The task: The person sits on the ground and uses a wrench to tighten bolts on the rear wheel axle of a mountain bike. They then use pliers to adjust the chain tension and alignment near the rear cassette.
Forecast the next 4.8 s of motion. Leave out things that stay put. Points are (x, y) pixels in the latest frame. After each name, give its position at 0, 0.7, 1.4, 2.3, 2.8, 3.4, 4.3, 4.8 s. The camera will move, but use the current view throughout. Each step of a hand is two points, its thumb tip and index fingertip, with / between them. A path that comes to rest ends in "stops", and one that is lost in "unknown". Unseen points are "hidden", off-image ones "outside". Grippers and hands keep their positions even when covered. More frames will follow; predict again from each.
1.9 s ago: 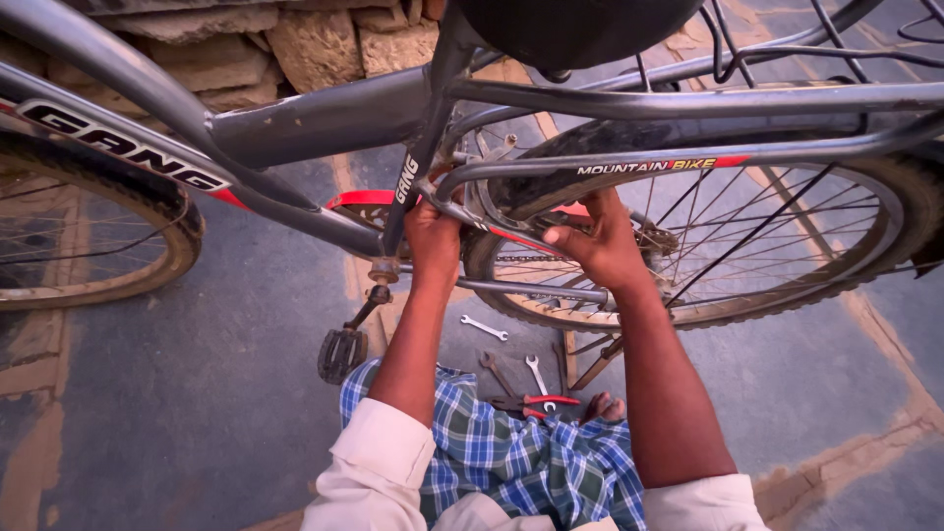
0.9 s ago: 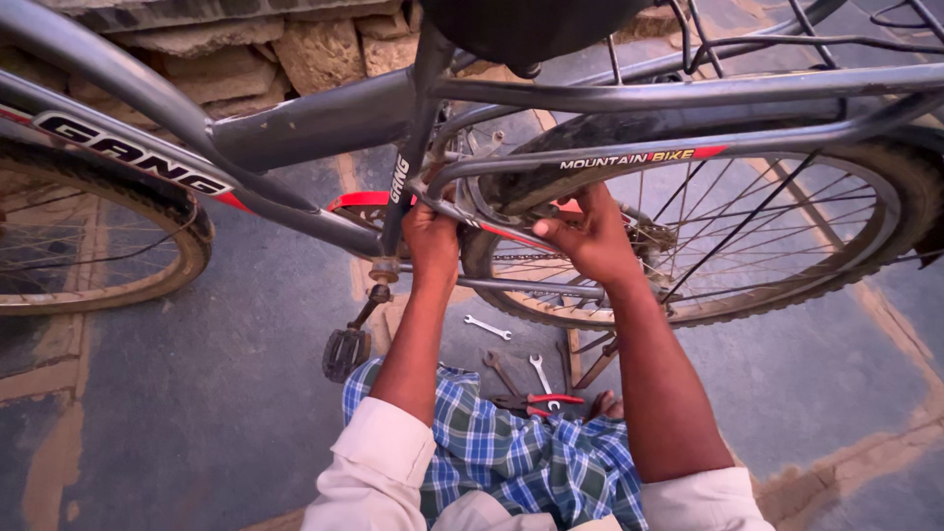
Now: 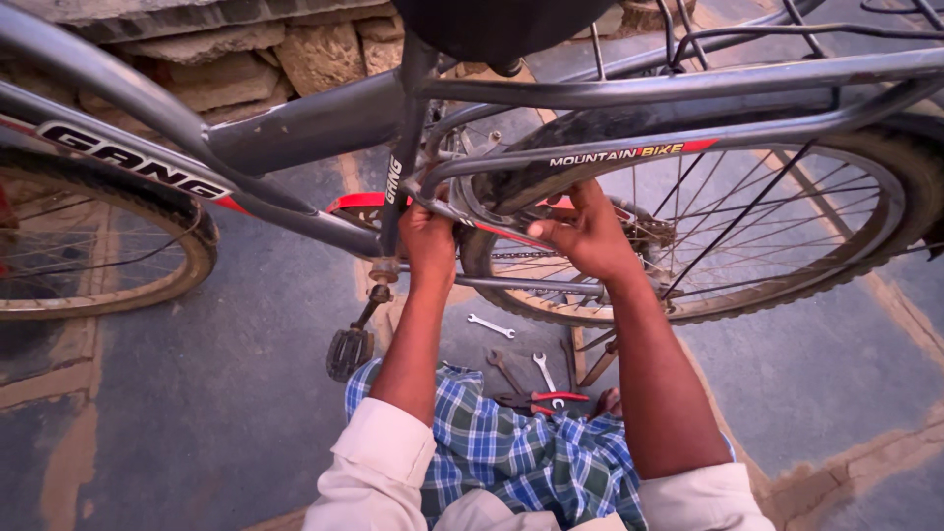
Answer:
left hand: (453, 196)/(453, 183) (452, 197)/(451, 182) (550, 297)/(548, 264) (530, 285)/(542, 267) (533, 287)/(537, 277) (533, 288)/(537, 277) (543, 285)/(536, 281) (548, 290)/(536, 282)
right hand: (531, 229)/(548, 171) (530, 230)/(544, 168) (531, 227)/(544, 171) (563, 364)/(566, 358) (717, 309)/(665, 307) (641, 361)/(627, 369) (509, 368)/(515, 347) (492, 347)/(492, 341)

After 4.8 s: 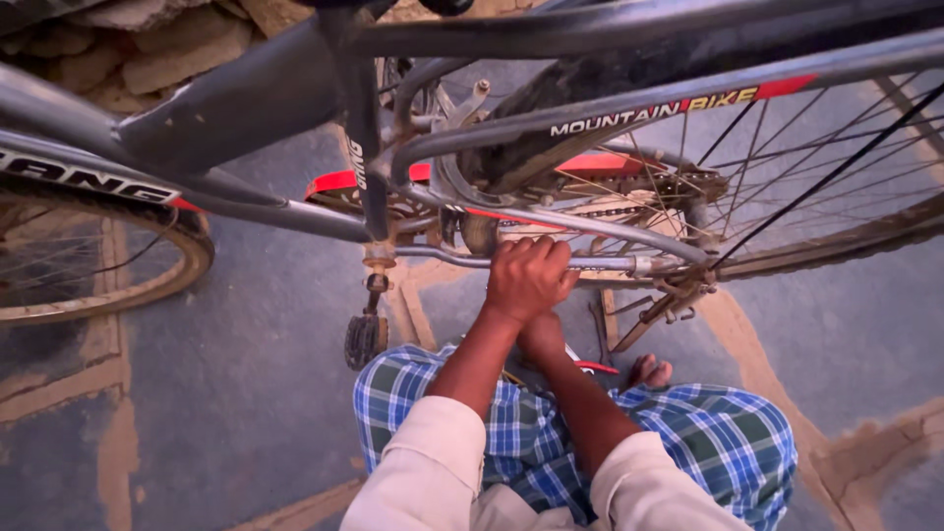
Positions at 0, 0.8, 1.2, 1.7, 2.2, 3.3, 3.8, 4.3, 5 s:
small silver open-ended wrench: hidden (549, 347) (568, 365) hidden hidden (553, 366) (555, 368) (592, 327) (563, 346)
left hand: (572, 270)/(557, 263) (564, 272)/(558, 262) (575, 285)/(567, 253) (561, 281)/(561, 243) (555, 270)/(544, 251) (538, 263)/(532, 262) (549, 288)/(547, 280) (466, 241)/(486, 229) (487, 250)/(476, 237)
right hand: (518, 320)/(517, 313) (539, 336)/(551, 341) (567, 339)/(563, 325) (550, 294)/(546, 262) (560, 281)/(558, 252) (534, 364)/(544, 366) (534, 366)/(543, 367) (568, 315)/(565, 304) (549, 339)/(545, 339)

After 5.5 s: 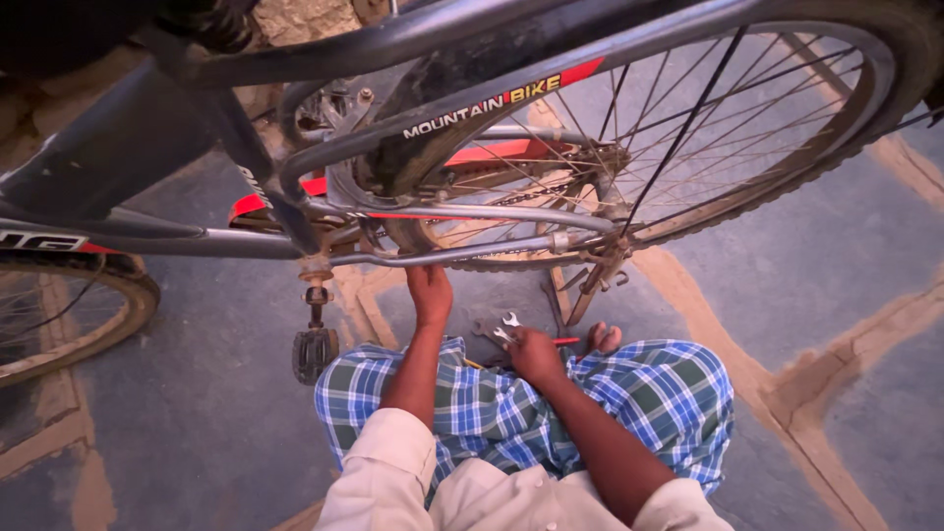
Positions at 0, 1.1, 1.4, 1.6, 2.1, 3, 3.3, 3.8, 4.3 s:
red-handled pliers: (559, 342) (534, 335) (525, 332) (515, 297) (519, 300) (560, 332) stops
long dark steel wrench: (553, 302) (553, 302) (553, 302) (553, 302) (556, 297) (562, 288) (557, 284) (686, 264) (682, 229)
left hand: (436, 252)/(432, 241) (499, 332)/(488, 324) (504, 367)/(491, 354) (504, 367)/(494, 353) (502, 360)/(490, 350) (509, 350)/(502, 341) (519, 281)/(526, 271) (575, 259)/(577, 240) (633, 243)/(596, 216)
right hand: (505, 341)/(509, 328) (530, 357)/(548, 327) (518, 343)/(532, 325) (513, 313)/(526, 294) (507, 325)/(535, 290) (540, 306)/(538, 299) (560, 303)/(553, 296) (690, 270)/(687, 262) (701, 229)/(674, 228)

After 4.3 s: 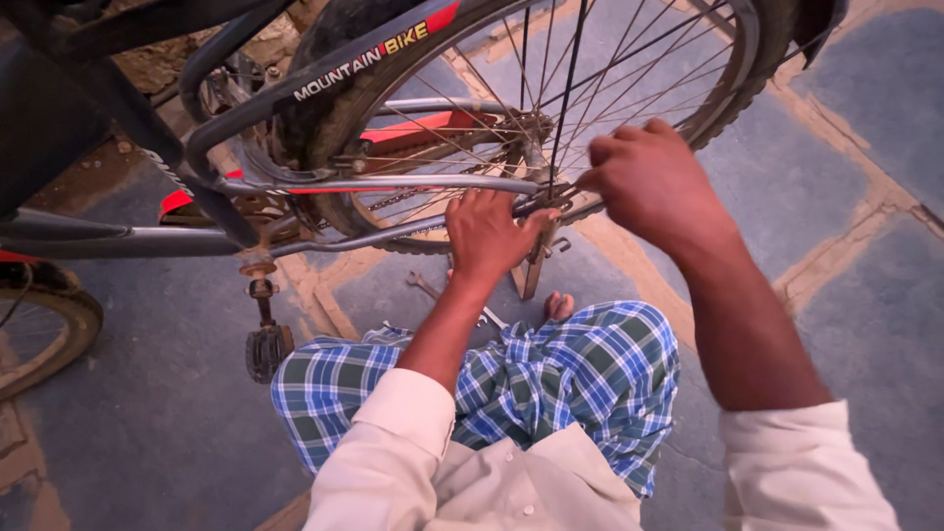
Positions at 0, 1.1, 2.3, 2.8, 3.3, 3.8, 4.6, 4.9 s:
long dark steel wrench: (581, 189) (586, 181) (584, 209) (590, 205) stops
left hand: (556, 214)/(519, 193) (542, 202)/(515, 201) (546, 206)/(513, 196) (544, 208)/(515, 199) (542, 209)/(512, 203) (537, 209)/(506, 210) (547, 212)/(515, 197) (547, 213)/(513, 200)
right hand: (610, 190)/(586, 193) (599, 172)/(601, 171) (592, 202)/(595, 192) (672, 102)/(765, 52) (647, 101)/(749, 51) (601, 108)/(653, 65) (572, 194)/(613, 194) (571, 196)/(613, 197)

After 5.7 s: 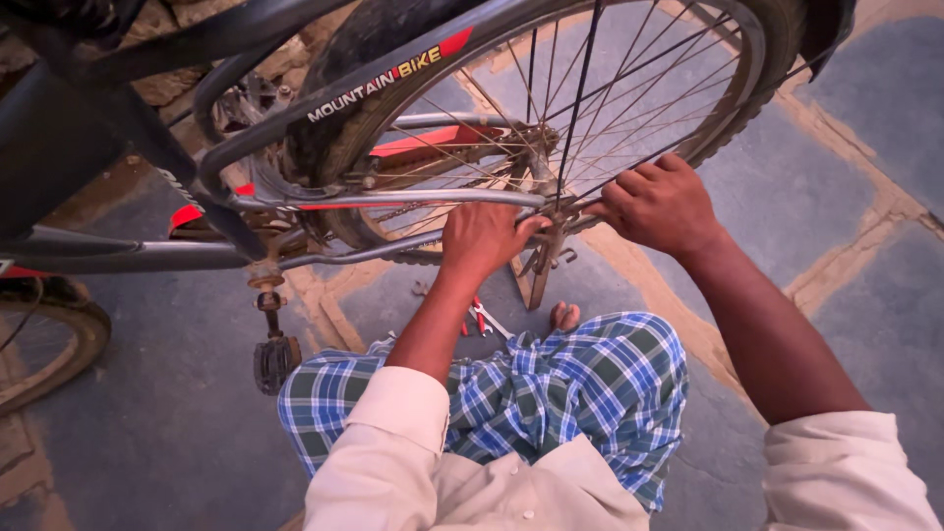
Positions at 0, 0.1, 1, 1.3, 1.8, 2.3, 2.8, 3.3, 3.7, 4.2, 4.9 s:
long dark steel wrench: (597, 215) (597, 215) (585, 217) (589, 219) (586, 200) (588, 187) (522, 281) hidden hidden hidden hidden
bicycle wheel with sprocket and knobby tire: (552, 139) (552, 139) (552, 139) (552, 139) (552, 139) (552, 139) (552, 139) (532, 135) (536, 134) (538, 145) (538, 134)
left hand: (549, 221)/(518, 205) (548, 221)/(519, 205) (546, 221)/(520, 206) (547, 221)/(517, 209) (457, 254)/(458, 210) (434, 250)/(444, 214) (444, 258)/(441, 215) (410, 229)/(424, 191) (417, 235)/(419, 231) (406, 254)/(414, 221) (399, 248)/(402, 240)
right hand: (591, 207)/(623, 202) (591, 207)/(626, 205) (575, 212)/(610, 212) (575, 208)/(613, 214) (570, 202)/(611, 203) (600, 189)/(617, 193) (503, 315)/(514, 318) (476, 363)/(487, 358) (489, 323)/(488, 317) (467, 295)/(448, 262) (491, 271)/(477, 249)

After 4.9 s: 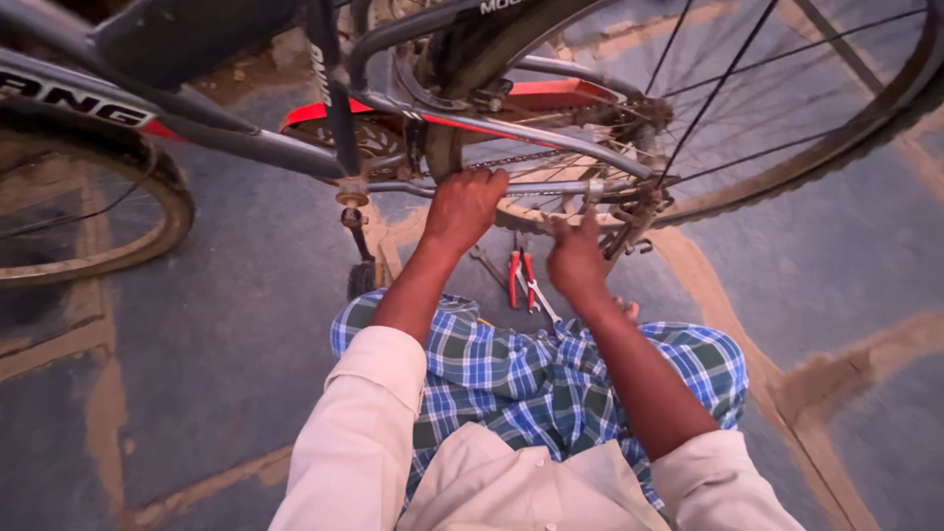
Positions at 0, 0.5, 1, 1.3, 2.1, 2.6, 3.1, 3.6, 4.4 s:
long dark steel wrench: hidden hidden hidden hidden (526, 125) (529, 122) (598, 221) (553, 213) (500, 202)
left hand: (489, 192)/(495, 185) (521, 197)/(516, 163) (509, 205)/(507, 189) (515, 203)/(508, 186) (518, 201)/(508, 196) (522, 204)/(511, 196) (519, 203)/(511, 194) (529, 207)/(516, 189) (514, 189)/(505, 189)
right hand: (563, 243)/(554, 219) (514, 237)/(505, 214) (547, 254)/(548, 228) (540, 262)/(536, 237) (506, 114)/(529, 118) (510, 123)/(536, 116) (598, 176)/(592, 154) (559, 263)/(549, 221) (512, 229)/(509, 190)

